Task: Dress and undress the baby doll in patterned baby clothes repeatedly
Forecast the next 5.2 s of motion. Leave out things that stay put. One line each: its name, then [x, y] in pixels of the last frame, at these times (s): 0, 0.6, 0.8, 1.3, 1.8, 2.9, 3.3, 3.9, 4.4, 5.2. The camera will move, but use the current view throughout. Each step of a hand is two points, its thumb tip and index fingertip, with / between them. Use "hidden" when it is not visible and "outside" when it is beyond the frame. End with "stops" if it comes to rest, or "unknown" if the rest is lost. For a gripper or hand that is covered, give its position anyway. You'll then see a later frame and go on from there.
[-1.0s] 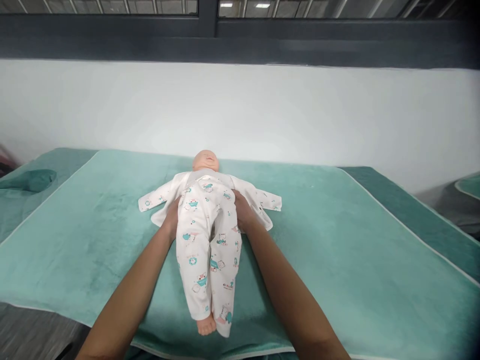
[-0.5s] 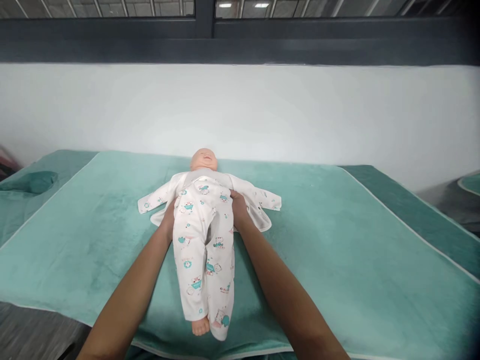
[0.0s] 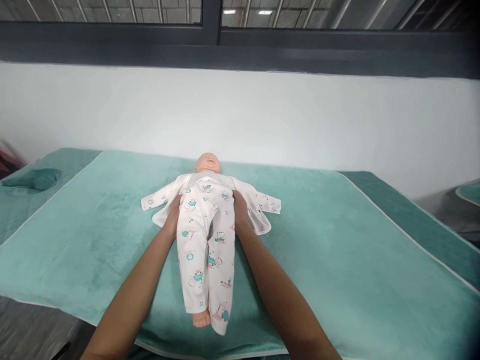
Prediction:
white patterned baby pants: [206, 236] [205, 237] [204, 240] [204, 237] [205, 239] [207, 234] [207, 234] [204, 238] [206, 250] [208, 266]
left hand: [192, 200]/[192, 194] [199, 185]/[200, 183] [197, 181]/[198, 185] [188, 179]/[189, 181] [186, 191]/[191, 180] [192, 239]/[195, 223] [182, 233]/[188, 227] [187, 314]/[191, 304] [162, 323]/[165, 319] [199, 325]/[209, 330]
right hand: [227, 198]/[225, 195] [218, 185]/[216, 185] [211, 186]/[215, 187] [205, 176]/[207, 177] [226, 195]/[221, 189] [231, 236]/[228, 239] [220, 302]/[210, 291] [207, 302]/[197, 307] [233, 320]/[226, 306] [242, 325]/[240, 331]

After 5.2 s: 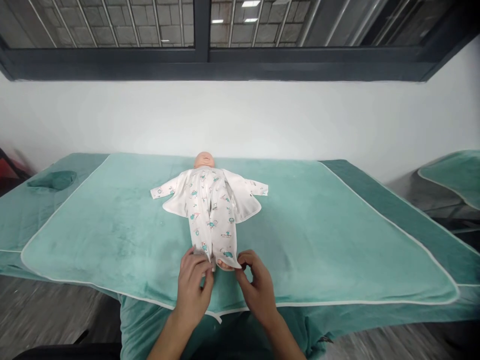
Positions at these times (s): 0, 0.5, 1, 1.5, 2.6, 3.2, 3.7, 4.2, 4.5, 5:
white patterned baby pants: [211, 217] [210, 219] [209, 220] [211, 227] stops
white patterned baby shirt: [209, 187] [209, 187] [209, 187] [209, 187] [209, 193] [209, 195] [208, 198] [211, 200] [206, 203] [209, 207]
left hand: [207, 268]/[215, 268] [213, 268]/[219, 268] [185, 252]/[189, 247] [195, 219]/[201, 212] [169, 211]/[170, 207] [166, 205]/[166, 206] [169, 202]/[167, 199] [209, 209]/[213, 205] [193, 174]/[193, 173] [206, 163]/[208, 165]
right hand: [238, 266]/[236, 267] [236, 276]/[235, 280] [242, 265]/[238, 267] [225, 219]/[218, 217] [248, 216]/[247, 212] [241, 182]/[241, 189] [221, 220]/[222, 223] [211, 180]/[215, 182] [210, 173]/[211, 177] [208, 165]/[209, 170]

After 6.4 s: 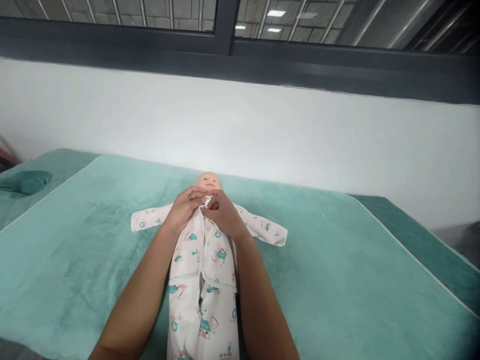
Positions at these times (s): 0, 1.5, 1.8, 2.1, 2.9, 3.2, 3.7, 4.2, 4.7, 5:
left hand: [207, 200]/[206, 193] [209, 211]/[206, 215] [209, 210]/[207, 214] [209, 213]/[208, 216] [209, 218]/[207, 210] [206, 220]/[206, 208] [205, 222]/[208, 209] [203, 220]/[210, 206] [205, 218]/[210, 206] [203, 222]/[208, 211]
right hand: [202, 209]/[206, 196] [213, 211]/[214, 214] [213, 212]/[215, 210] [212, 212]/[214, 212] [206, 223]/[208, 215] [205, 225]/[208, 212] [204, 225]/[208, 210] [206, 217]/[209, 210] [206, 220]/[206, 211] [208, 223]/[205, 214]

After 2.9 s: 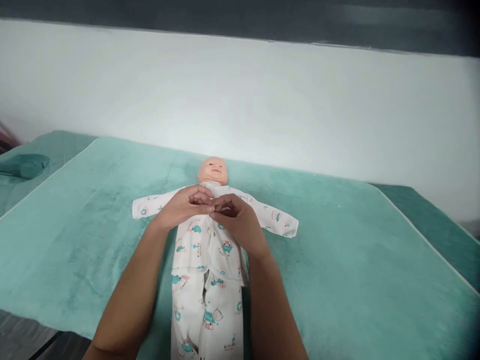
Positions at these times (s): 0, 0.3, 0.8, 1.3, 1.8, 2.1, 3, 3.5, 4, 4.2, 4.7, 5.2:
left hand: [214, 209]/[212, 199] [211, 210]/[211, 197] [209, 212]/[213, 198] [208, 210]/[215, 195] [210, 209]/[215, 195] [208, 213]/[213, 200] [211, 236]/[206, 237] [214, 237]/[208, 234] [215, 239]/[207, 232] [214, 239]/[204, 232] [216, 238]/[210, 233] [219, 239]/[215, 234]
right hand: [211, 213]/[213, 205] [210, 216]/[213, 201] [208, 216]/[213, 199] [211, 207]/[214, 199] [211, 210]/[211, 200] [213, 213]/[209, 203] [216, 244]/[225, 252] [212, 233]/[221, 247] [213, 236]/[219, 250] [211, 236]/[219, 250] [214, 238]/[218, 244] [211, 243]/[218, 243]

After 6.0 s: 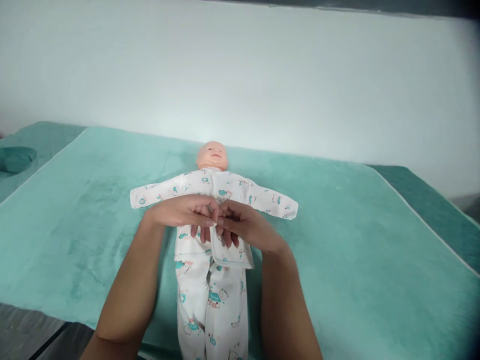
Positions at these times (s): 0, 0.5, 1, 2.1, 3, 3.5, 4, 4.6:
left hand: [218, 223]/[215, 223] [204, 181]/[206, 182] [213, 179]/[221, 175] [207, 181]/[218, 176] [142, 204]/[140, 189] [131, 205]/[134, 186] [129, 200]/[130, 184] [130, 201]/[134, 187]
right hand: [215, 219]/[219, 223] [230, 197]/[227, 194] [216, 204]/[210, 190] [219, 185]/[215, 177] [274, 205]/[282, 195] [280, 204]/[277, 197] [296, 203]/[294, 197] [247, 298]/[242, 288]

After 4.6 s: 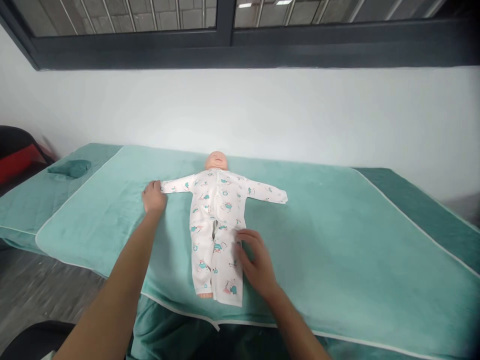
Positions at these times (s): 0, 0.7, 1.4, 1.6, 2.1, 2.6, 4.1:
white patterned baby pants: [217, 253] [217, 253] [217, 253] [217, 253] [215, 258] [215, 258] [214, 237]
left hand: [159, 192]/[161, 184] [159, 192]/[162, 184] [159, 189]/[161, 184] [159, 189]/[161, 184] [159, 189]/[162, 185] [160, 189]/[162, 186] [201, 195]/[199, 186]
right hand: [241, 244]/[237, 237] [211, 224]/[206, 228] [193, 274]/[190, 265] [206, 295]/[200, 280] [205, 301]/[196, 305] [228, 299]/[224, 295] [234, 199]/[232, 191]

